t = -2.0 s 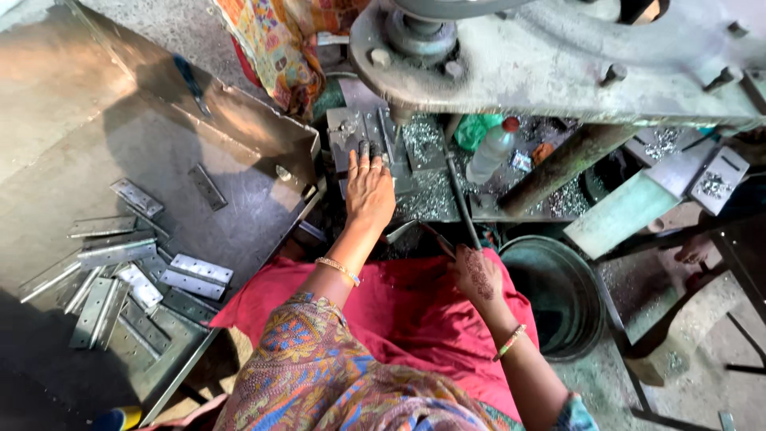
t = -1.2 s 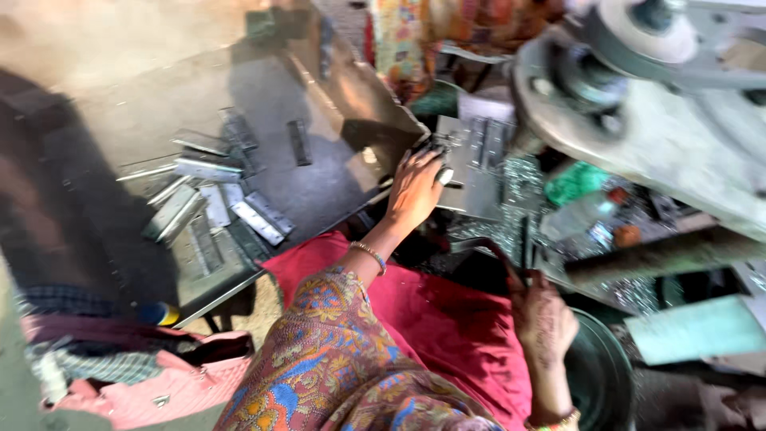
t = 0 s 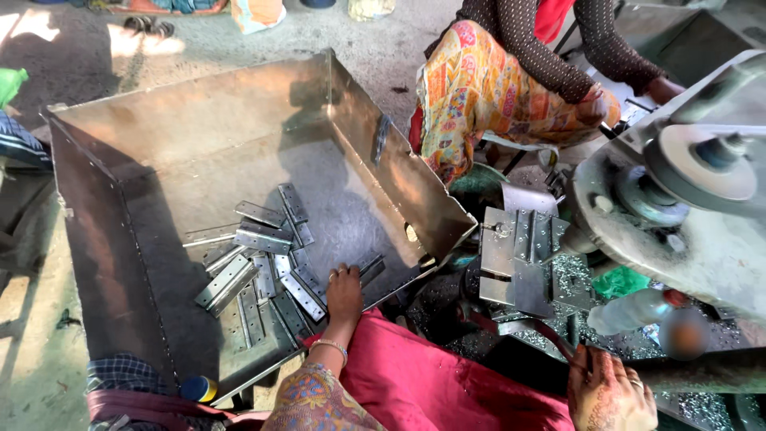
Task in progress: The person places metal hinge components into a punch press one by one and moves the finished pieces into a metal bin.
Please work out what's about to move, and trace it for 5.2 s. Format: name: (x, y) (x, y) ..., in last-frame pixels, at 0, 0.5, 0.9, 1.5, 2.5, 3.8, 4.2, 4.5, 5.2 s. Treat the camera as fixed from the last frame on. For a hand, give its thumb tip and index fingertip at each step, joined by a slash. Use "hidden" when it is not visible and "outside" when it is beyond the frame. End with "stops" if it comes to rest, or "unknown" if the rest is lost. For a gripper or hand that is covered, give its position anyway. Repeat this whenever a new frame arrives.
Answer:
steel hinge: (366, 273) (361, 290) (533, 305) (530, 275) (526, 261) (520, 226) (523, 230) (529, 305) (525, 282)
curved press lever handle: (549, 334) (547, 339) (558, 342) (548, 350) (536, 349) (533, 356) (534, 339) (558, 359) (554, 341)
left hand: (355, 279)/(352, 269) (360, 283)/(350, 271) (518, 331)/(528, 314) (523, 293)/(517, 267) (513, 285)/(510, 265) (512, 245)/(507, 229) (515, 260)/(510, 239) (510, 315)/(519, 306) (526, 313)/(515, 268)
right hand: (583, 349)/(595, 352) (575, 354)/(586, 360) (566, 351)/(577, 358) (555, 373)/(565, 376) (545, 375)/(558, 380) (530, 382)/(543, 388) (545, 362)/(561, 366) (582, 347)/(589, 346) (570, 343)/(579, 351)

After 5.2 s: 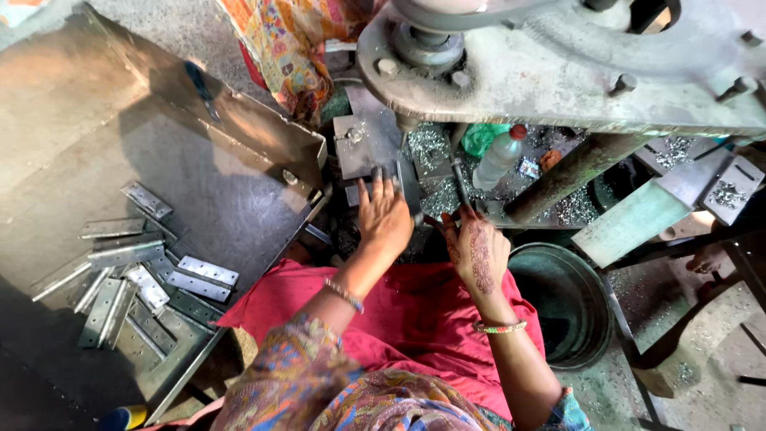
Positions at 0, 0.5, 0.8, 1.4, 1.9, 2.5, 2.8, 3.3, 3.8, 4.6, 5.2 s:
steel hinge: (399, 182) (392, 164) (389, 156) (387, 143) (381, 140) (382, 125) stops
steel hinge: (203, 278) (203, 278) (203, 278) (203, 278) (203, 278) (203, 278) (207, 280) (220, 285) (359, 188) (402, 176) (393, 169)
curved press lever handle: (434, 223) (444, 244) (435, 228) (442, 237) (436, 234) (436, 234) (426, 223) (426, 225) (431, 223) (453, 244) (446, 248)
left hand: (413, 209)/(390, 173) (391, 198)/(385, 181) (401, 179)/(391, 165) (395, 168)/(388, 157) (391, 173)/(383, 157) (317, 214)/(310, 199) (228, 274)/(188, 263) (225, 274)/(202, 275) (345, 188)/(335, 172) (416, 205)/(398, 181) (407, 200)/(392, 178)
right hand: (445, 217)/(459, 221) (445, 269)/(461, 269) (447, 246)/(469, 245) (447, 251)/(466, 257) (447, 253)/(468, 254) (451, 256)/(469, 250) (446, 223)/(468, 229) (445, 226)/(464, 231) (444, 224)/(462, 230) (456, 252)/(477, 258) (453, 267)/(470, 267)

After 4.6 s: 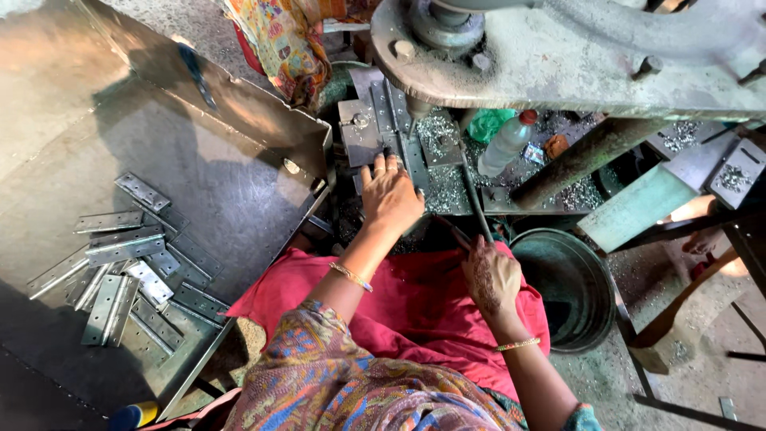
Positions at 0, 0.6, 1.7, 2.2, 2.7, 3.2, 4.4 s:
steel hinge: (405, 162) (395, 153) (393, 133) (396, 148) (390, 130) (381, 128) (399, 168)
curved press lever handle: (455, 231) (446, 235) (451, 222) (450, 238) (447, 236) (445, 242) (435, 218)
left hand: (417, 191)/(398, 166) (408, 186)/(392, 163) (395, 162)/(389, 151) (397, 170)/(390, 160) (395, 156)/(390, 145) (389, 151)/(382, 138) (403, 183)/(408, 173)
right hand: (458, 239)/(478, 245) (454, 254)/(470, 254) (450, 240)/(469, 242) (454, 254)/(470, 255) (450, 252)/(467, 255) (454, 266)/(470, 268) (449, 208)/(466, 197)

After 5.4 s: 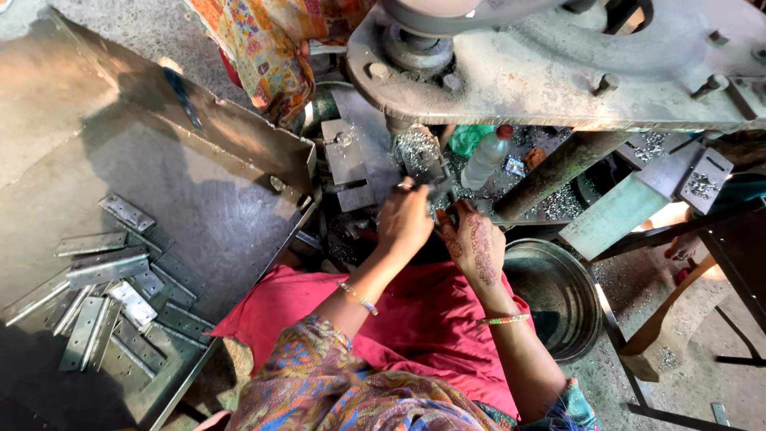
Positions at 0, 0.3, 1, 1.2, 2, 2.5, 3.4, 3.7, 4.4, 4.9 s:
steel hinge: (429, 189) (385, 161) (384, 165) (386, 163) (377, 156) (382, 165) (384, 164) (383, 163) (386, 171) (391, 178)
curved press lever handle: (437, 227) (427, 222) (424, 217) (425, 218) (434, 239) (420, 221) stops
left hand: (422, 204)/(428, 184) (394, 178)/(391, 163) (396, 193)/(384, 179) (396, 189)/(383, 175) (384, 192)/(376, 178) (390, 194)/(382, 181) (393, 196)/(385, 186) (395, 190)/(386, 181) (394, 202)/(388, 197) (401, 205)/(390, 199)
right hand: (441, 212)/(451, 211) (444, 208)/(453, 210) (432, 217)/(449, 218) (434, 221)/(451, 221) (439, 242)/(455, 255) (432, 230)/(454, 241) stops

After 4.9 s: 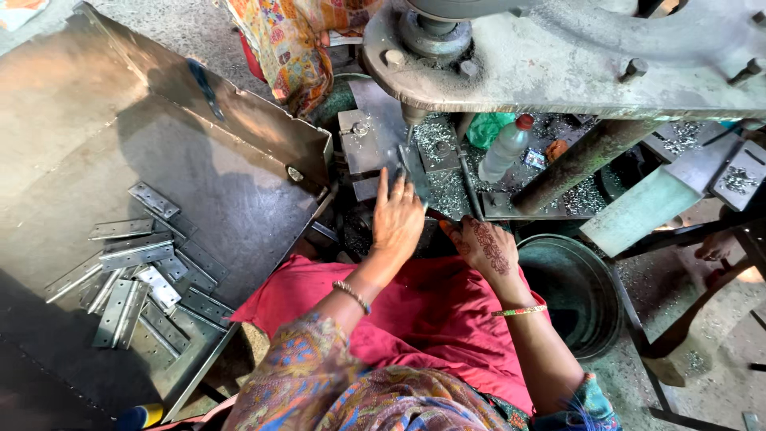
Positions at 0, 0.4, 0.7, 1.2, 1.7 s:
steel hinge: (407, 171) (392, 146) (386, 141) (389, 146) (396, 160)
left hand: (417, 198)/(406, 192) (401, 178)/(393, 176) (394, 177)/(386, 172) (387, 181)/(383, 176) (398, 184)/(392, 176)
right hand: (444, 225)/(466, 232) (439, 228)/(462, 236) (445, 239)/(463, 239) (440, 234)/(458, 248) (434, 225)/(459, 232)

